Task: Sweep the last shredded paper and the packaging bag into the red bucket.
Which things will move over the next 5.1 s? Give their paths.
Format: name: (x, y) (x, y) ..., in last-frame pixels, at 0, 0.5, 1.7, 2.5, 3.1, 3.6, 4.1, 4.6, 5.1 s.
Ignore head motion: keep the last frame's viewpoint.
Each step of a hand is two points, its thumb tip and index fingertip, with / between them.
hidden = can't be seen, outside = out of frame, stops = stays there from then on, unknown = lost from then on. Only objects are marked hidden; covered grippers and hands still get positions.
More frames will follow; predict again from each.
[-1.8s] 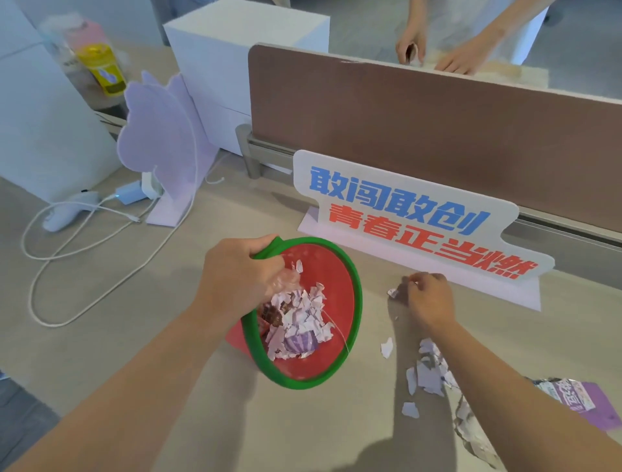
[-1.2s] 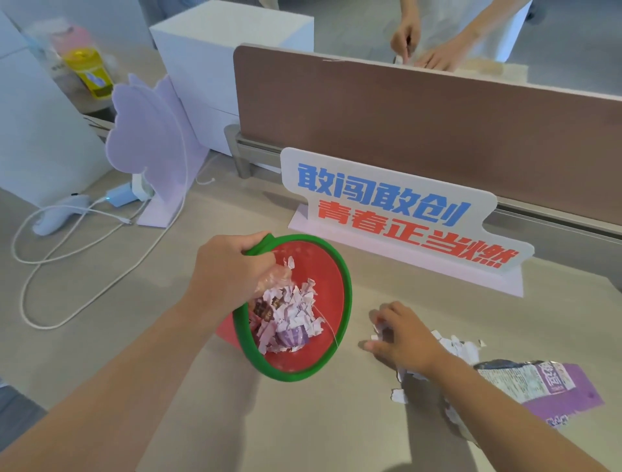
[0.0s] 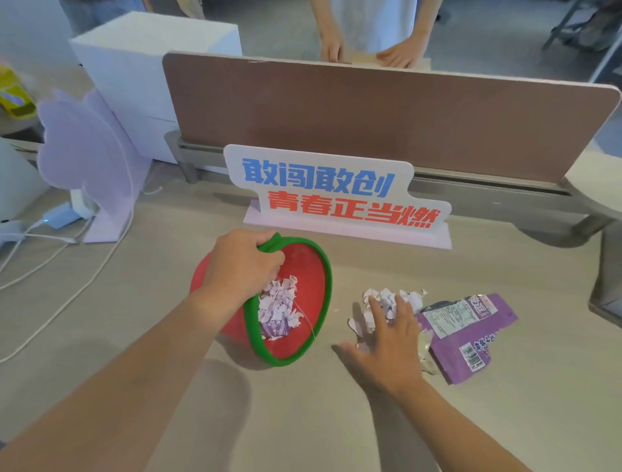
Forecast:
red bucket with green rim: (274, 302) (282, 298) (259, 296) (272, 300) (296, 298) (303, 299) (322, 294) (347, 295) (328, 284)
crumpled tan wrapper: (426, 352) (426, 352) (426, 352) (426, 352) (426, 352) (405, 336) (381, 317) (354, 295) (354, 283)
pile of white shredded paper: (389, 308) (368, 311) (254, 301) (274, 303) (298, 304) (307, 302) (327, 298) (348, 310) (333, 292)
left hand: (277, 259)/(285, 255) (281, 253)/(280, 233) (246, 247)/(255, 247) (274, 248)/(282, 247) (310, 248)/(313, 229) (315, 249)/(320, 230) (332, 245)/(331, 222) (360, 239)/(363, 223) (341, 237)/(346, 224)
right hand: (341, 336)/(372, 298) (359, 312)/(359, 308) (345, 294)/(343, 297) (293, 285)/(284, 282) (360, 331)/(389, 307) (401, 308)/(410, 307) (421, 281)/(415, 280) (368, 266)/(364, 262) (413, 332)/(412, 334)

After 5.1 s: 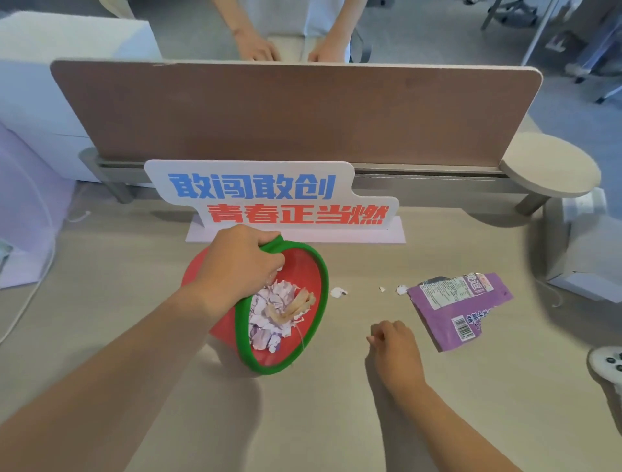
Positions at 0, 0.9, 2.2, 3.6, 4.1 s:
red bucket with green rim: (270, 307) (261, 292) (276, 296) (365, 289) (357, 285)
purple packaging bag: (457, 308) (457, 308) (457, 308) (371, 279) (336, 271)
crumpled tan wrapper: (292, 307) (280, 290) (294, 294) hidden hidden
pile of white shredded paper: (272, 317) (258, 303) (274, 308) hidden hidden
left hand: (278, 254)/(284, 237) (253, 238)/(258, 218) (268, 242)/(283, 233) (362, 237)/(374, 232) (345, 234)/(357, 224)
right hand: (373, 336)/(372, 338) (350, 289)/(345, 279) (367, 293)/(361, 297) (359, 304)/(365, 303) (330, 307)/(322, 297)

